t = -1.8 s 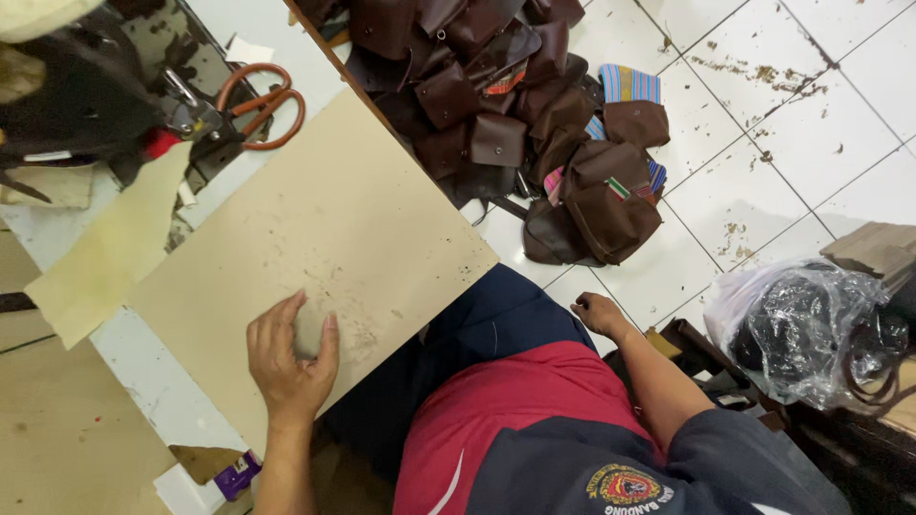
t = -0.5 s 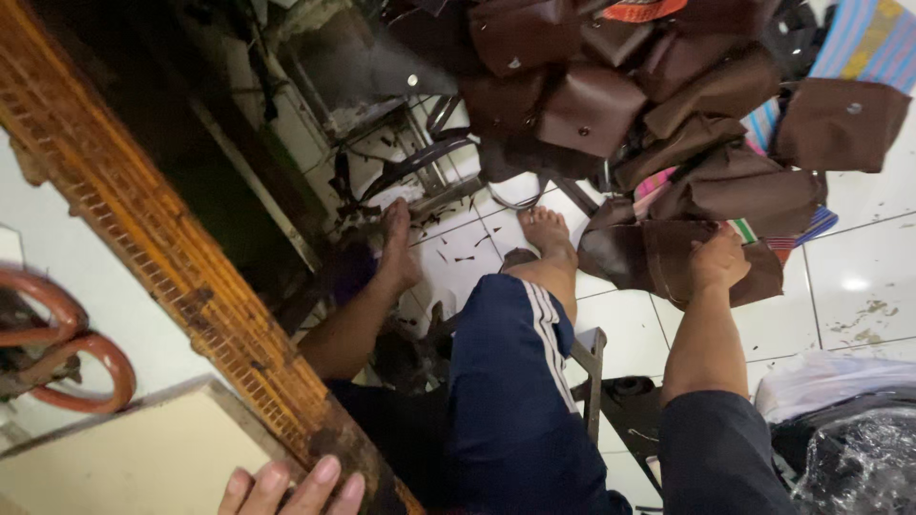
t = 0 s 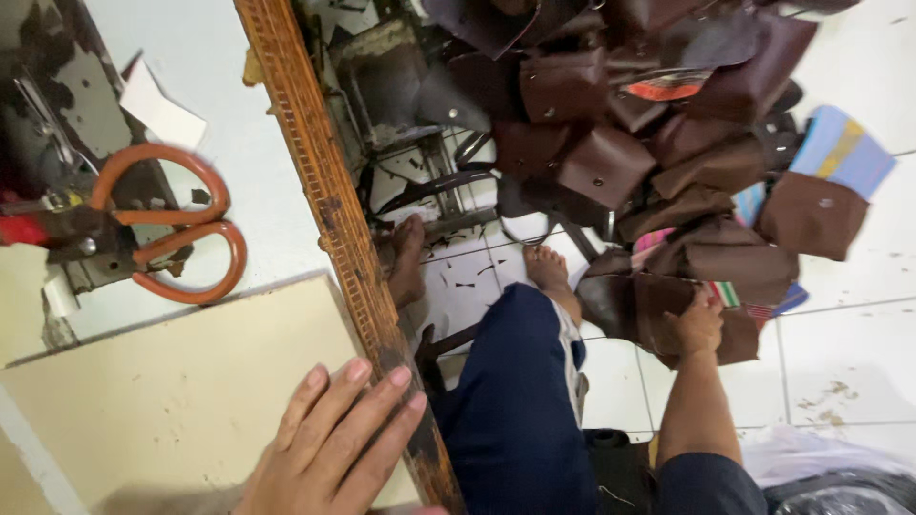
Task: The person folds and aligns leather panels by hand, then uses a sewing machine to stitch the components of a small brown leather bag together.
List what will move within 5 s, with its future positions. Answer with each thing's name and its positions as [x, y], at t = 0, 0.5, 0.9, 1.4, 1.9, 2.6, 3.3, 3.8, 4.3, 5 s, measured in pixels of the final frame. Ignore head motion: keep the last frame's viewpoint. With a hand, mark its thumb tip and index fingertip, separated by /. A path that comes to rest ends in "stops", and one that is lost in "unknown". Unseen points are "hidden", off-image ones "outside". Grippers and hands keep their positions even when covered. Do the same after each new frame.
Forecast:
brown leather pouch with blue striped flap: [687, 320] [685, 321] [657, 342] [641, 461] [655, 501] outside [352, 448] [425, 369] [470, 319] outside
left hand: [414, 485]/[423, 405] [408, 443]/[430, 418] [462, 485]/[428, 395] outside/[386, 454] outside outside outside outside outside outside
right hand: [664, 316]/[709, 286] [681, 310]/[696, 293] [670, 344]/[673, 332] [645, 464]/[664, 454] [664, 511]/[680, 496] outside [461, 506]/[473, 451] unknown

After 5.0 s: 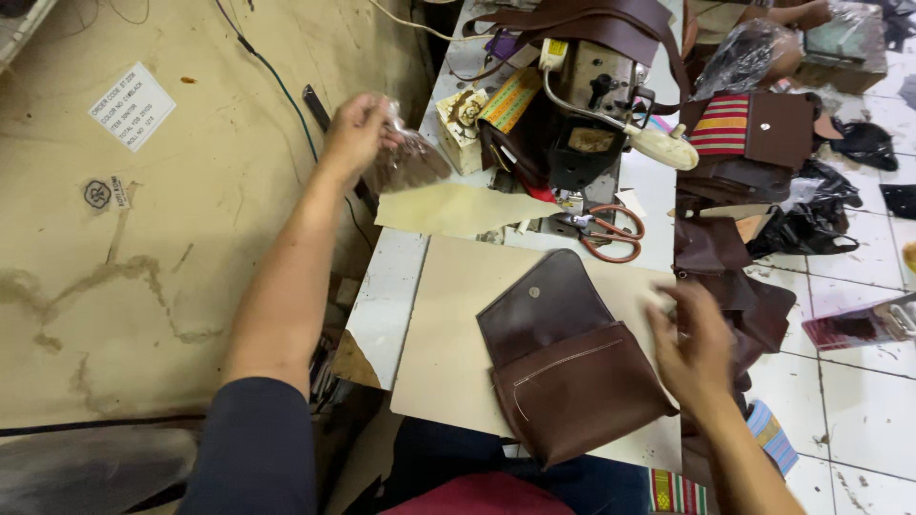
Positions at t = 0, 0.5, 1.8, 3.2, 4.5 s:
clear plastic bag of small brown leather pieces: [405, 157] [442, 179] [443, 199] [451, 205] [460, 196]
left hand: [389, 101]/[396, 109] [435, 135]/[439, 148] [428, 184]/[433, 191] [479, 236]/[456, 196] [463, 229]/[473, 195]
right hand: [643, 313]/[651, 297] [453, 185]/[456, 180] [460, 184]/[459, 173] [475, 213]/[481, 211] [487, 222]/[491, 205]

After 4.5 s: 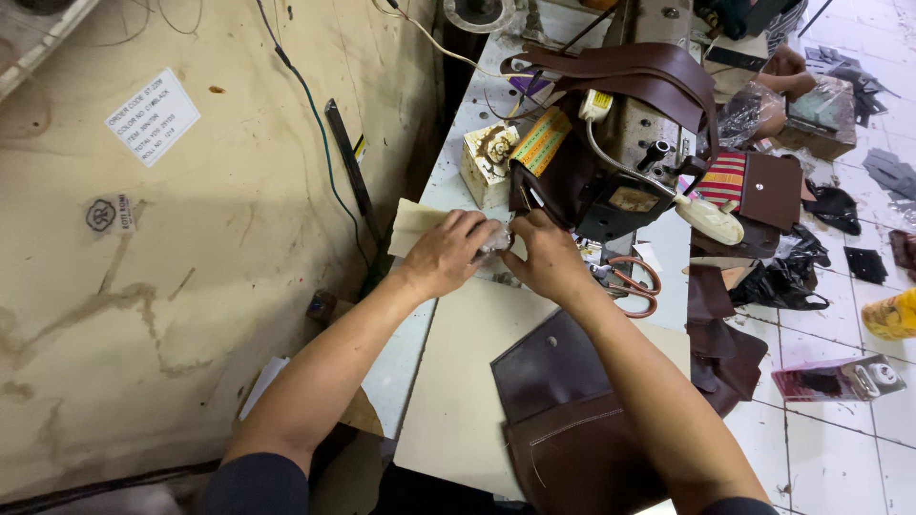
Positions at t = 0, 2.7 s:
clear plastic bag of small brown leather pieces: [494, 240] [504, 91]
left hand: [483, 267]/[498, 234] [348, 357]/[345, 342]
right hand: [507, 262]/[514, 245] outside

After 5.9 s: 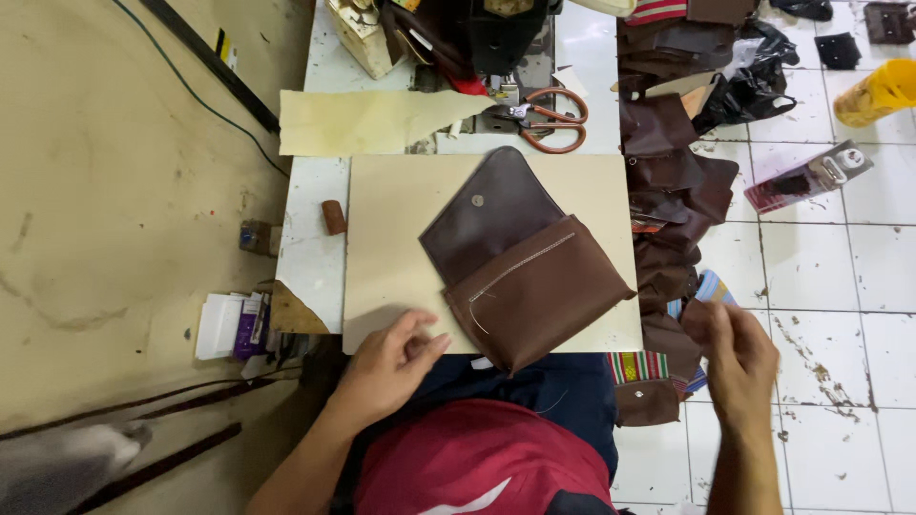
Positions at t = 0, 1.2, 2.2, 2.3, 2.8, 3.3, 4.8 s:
brown leather pouch with blue striped flap: [524, 269] [509, 235] [507, 184] [515, 196] [534, 188] [527, 201] [522, 300]
left hand: [448, 351]/[438, 337] [514, 216]/[546, 205] [453, 271]/[481, 226] [463, 272]/[486, 211] [510, 249]/[503, 210] [485, 234]/[518, 215] [515, 299]/[503, 284]
right hand: [719, 314]/[700, 319] [619, 249]/[625, 245] [532, 230]/[520, 198] [528, 232]/[523, 206] [535, 230]/[520, 205] [532, 237]/[521, 232] [554, 230]/[539, 222]

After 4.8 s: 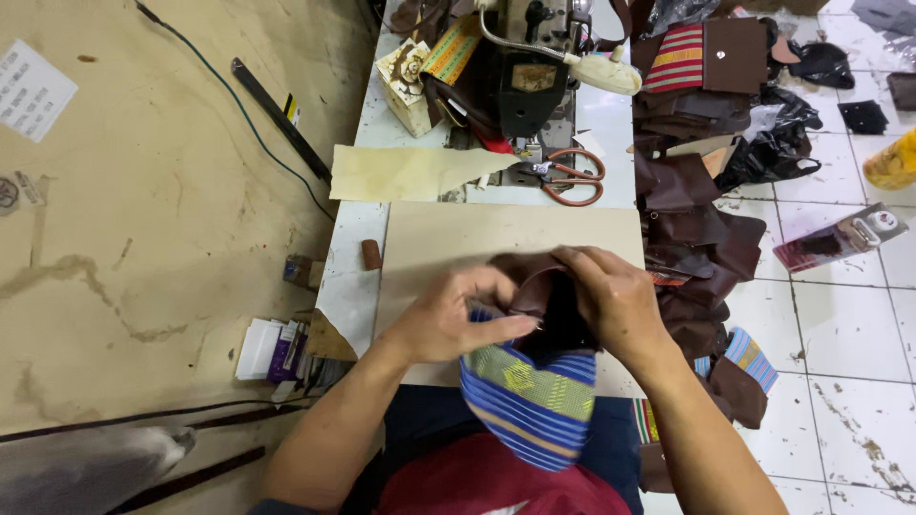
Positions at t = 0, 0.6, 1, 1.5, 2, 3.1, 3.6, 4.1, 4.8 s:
brown leather pouch with blue striped flap: [537, 336] [535, 256] [560, 344] [566, 346] [554, 323] [562, 341] [565, 315] [553, 314] [566, 350]
left hand: [529, 332]/[519, 319] [540, 269]/[570, 246] [567, 296]/[548, 307] [530, 290]/[529, 301] [542, 286]/[518, 293] [550, 314]/[535, 298] [519, 309]/[545, 254] [534, 308]/[530, 245] [524, 321]/[552, 294]
right hand: [568, 274]/[555, 266] [579, 290]/[589, 243] [562, 307]/[556, 313] [586, 287]/[583, 321] [575, 357]/[587, 331] [595, 365]/[593, 359] [574, 343]/[577, 320] [583, 331]/[583, 293] [581, 346]/[582, 314]

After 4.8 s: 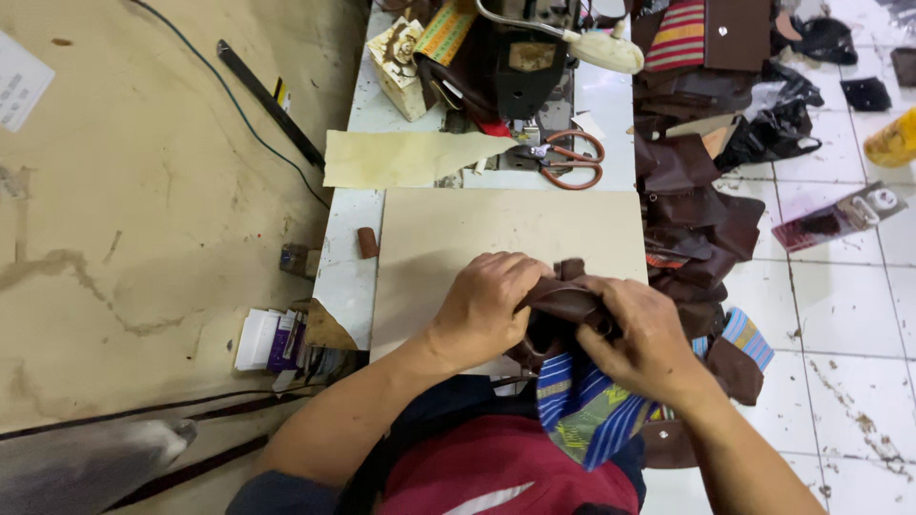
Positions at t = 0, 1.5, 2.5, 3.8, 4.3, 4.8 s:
brown leather pouch with blue striped flap: [565, 336] [564, 330] [548, 251] [542, 310] [547, 266] [555, 298]
left hand: [523, 308]/[551, 280] [530, 264]/[525, 274] [522, 259]/[482, 205] [533, 306]/[550, 271] [521, 256]/[507, 239] [537, 314]/[536, 279]
right hand: [580, 332]/[582, 300] [565, 310]/[563, 288] [621, 295]/[581, 303] [572, 294]/[573, 303] [592, 260]/[581, 244] [594, 252]/[586, 248]

